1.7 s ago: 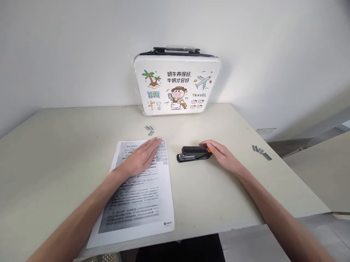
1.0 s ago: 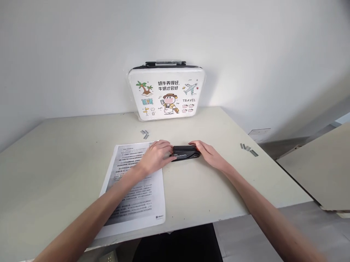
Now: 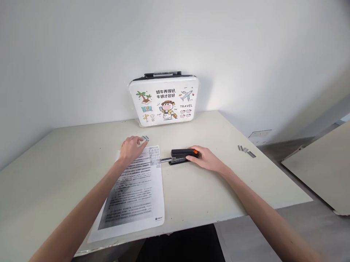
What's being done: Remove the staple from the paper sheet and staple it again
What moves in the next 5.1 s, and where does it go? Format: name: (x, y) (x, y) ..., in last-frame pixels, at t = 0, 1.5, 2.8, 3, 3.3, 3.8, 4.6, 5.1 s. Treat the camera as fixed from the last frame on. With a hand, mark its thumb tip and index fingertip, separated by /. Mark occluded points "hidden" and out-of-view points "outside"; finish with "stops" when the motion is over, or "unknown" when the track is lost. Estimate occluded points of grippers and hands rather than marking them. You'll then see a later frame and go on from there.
black stapler with orange button: (184, 156) (184, 155) (179, 169) (179, 169) (179, 166) (182, 160) stops
printed paper sheet: (133, 188) (133, 188) (133, 188) (133, 188) (133, 188) (132, 190) (146, 194) (150, 193)
silver staple strip: (142, 142) (165, 158) hidden hidden hidden hidden hidden hidden
left hand: (146, 142)/(143, 143) (164, 159)/(165, 159) (174, 180)/(171, 173) (174, 180)/(170, 173) (173, 178)/(170, 172) (145, 148)/(141, 149) (158, 149)/(155, 153) (162, 158)/(162, 153)
right hand: (188, 157)/(186, 154) (188, 156)/(185, 153) (182, 171)/(181, 165) (182, 171)/(181, 166) (183, 168)/(181, 163) (184, 162)/(185, 159) (184, 162)/(184, 158) (186, 155)/(184, 157)

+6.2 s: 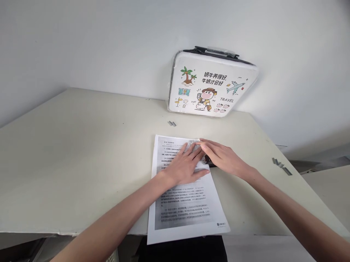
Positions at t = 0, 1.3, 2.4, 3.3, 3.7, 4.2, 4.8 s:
black stapler with orange button: (209, 160) (222, 154) (220, 152) (229, 145) (237, 142) (242, 140) (246, 138)
printed paper sheet: (183, 185) (183, 180) (178, 183) (188, 180) (207, 171) (231, 150) (250, 155)
left hand: (211, 172)/(208, 151) (209, 169)/(206, 151) (204, 168)/(207, 147) (171, 189)/(178, 159) (194, 179)/(199, 152) (230, 158)/(222, 138) (221, 145)/(218, 137)
right hand: (204, 146)/(195, 146) (200, 149)/(193, 141) (224, 156)/(225, 150) (235, 150)/(233, 147) (244, 149)/(242, 144) (249, 146)/(248, 141) (253, 144)/(252, 139)

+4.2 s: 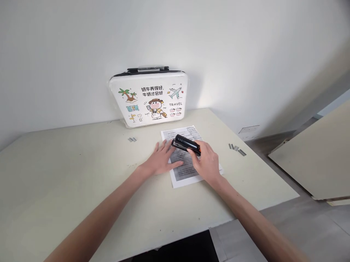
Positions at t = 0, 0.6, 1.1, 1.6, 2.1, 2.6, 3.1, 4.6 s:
black stapler with orange button: (186, 145) (189, 142) (159, 154) (156, 154) (157, 155) (157, 154) (158, 155) (149, 157)
printed paper sheet: (189, 154) (209, 153) stops
left hand: (184, 163)/(178, 145) (166, 156)/(168, 147) (127, 150)/(132, 154) (127, 151)/(132, 156) (121, 150)/(126, 153) (120, 151)/(126, 153) (123, 151)/(128, 152) (125, 154)/(138, 152)
right hand: (191, 149)/(192, 144) (194, 147)/(196, 141) (161, 155)/(162, 152) (166, 149)/(163, 153) (167, 149)/(162, 152) (166, 150)/(162, 152) (161, 159)/(164, 154) (158, 161)/(151, 165)

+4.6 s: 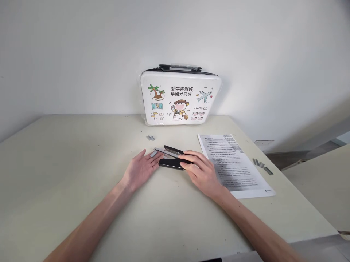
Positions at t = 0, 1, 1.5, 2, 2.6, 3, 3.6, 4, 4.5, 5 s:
black stapler with orange button: (176, 158) (180, 154) (182, 153) (184, 151) (158, 138) (159, 133) stops
silver staple strip: (154, 154) hidden hidden hidden (149, 157) (162, 159) (268, 168) (271, 175) (268, 173) (268, 173)
left hand: (148, 150)/(159, 151) (161, 158)/(163, 148) (158, 155)/(161, 150) (151, 150)/(156, 153) (144, 148)/(153, 153) (156, 155)/(171, 160) (166, 159)/(174, 164) (168, 159)/(175, 165) (169, 160)/(175, 167) (171, 162)/(175, 167)
right hand: (187, 164)/(180, 168) (195, 161)/(188, 161) (192, 161)/(188, 158) (185, 157)/(190, 154) (158, 142)/(164, 138) (165, 164)/(160, 163) (269, 171)/(268, 168) (275, 186)/(272, 179) (268, 185)/(267, 178) (263, 187)/(259, 178)

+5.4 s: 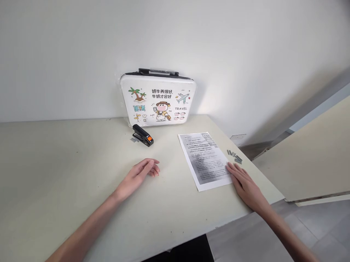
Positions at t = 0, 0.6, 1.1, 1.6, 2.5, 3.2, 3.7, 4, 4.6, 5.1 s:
black stapler with orange button: (143, 135) (143, 135) (143, 135) (143, 135) (176, 146) (187, 159) stops
printed paper sheet: (205, 159) (159, 187) (150, 203) (139, 199) (132, 186) stops
left hand: (155, 161)/(160, 166) (160, 174)/(164, 173) (162, 182)/(166, 173) (157, 174)/(155, 163) (148, 170)/(149, 160) (149, 167)/(153, 160) (179, 166)/(176, 161) (177, 165)/(174, 164) (136, 144)/(135, 140) (134, 139)/(128, 139)
right hand: (233, 177)/(225, 166) (195, 209)/(181, 199) (193, 225)/(174, 219) (170, 176)/(163, 173) (182, 149)/(184, 148) (201, 154)/(194, 154) (200, 155)/(193, 152) (194, 163)/(193, 157) stops

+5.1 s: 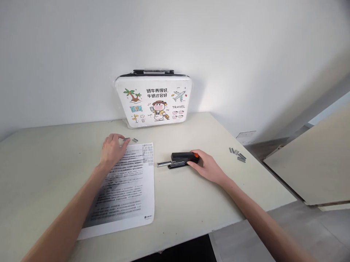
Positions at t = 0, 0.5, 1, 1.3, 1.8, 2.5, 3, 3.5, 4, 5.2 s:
black stapler with orange button: (184, 159) (182, 158) (182, 158) (182, 159) (182, 158) (182, 159) (182, 159) (182, 160) (178, 170) (180, 173)
printed paper sheet: (122, 187) (122, 187) (122, 187) (122, 187) (122, 187) (122, 187) (122, 187) (122, 187) (122, 187) (120, 209)
silver staple strip: (126, 139) (143, 143) (151, 153) (152, 154) (162, 159) (162, 164) (162, 164) (163, 166) hidden hidden
left hand: (130, 139)/(125, 140) (139, 142)/(146, 142) (150, 147)/(155, 154) (151, 148)/(156, 156) (164, 162)/(162, 161) (165, 165)/(163, 164) (166, 165)/(162, 164) (159, 170)/(160, 168) (172, 178)/(168, 177) (128, 254)/(146, 224)
right hand: (190, 162)/(190, 155) (190, 162)/(189, 156) (189, 162)/(189, 156) (189, 162)/(189, 157) (190, 162)/(189, 157) (190, 162)/(189, 156) (190, 162)/(189, 157) (190, 162)/(189, 156) (186, 172)/(185, 166) (186, 173)/(186, 167)

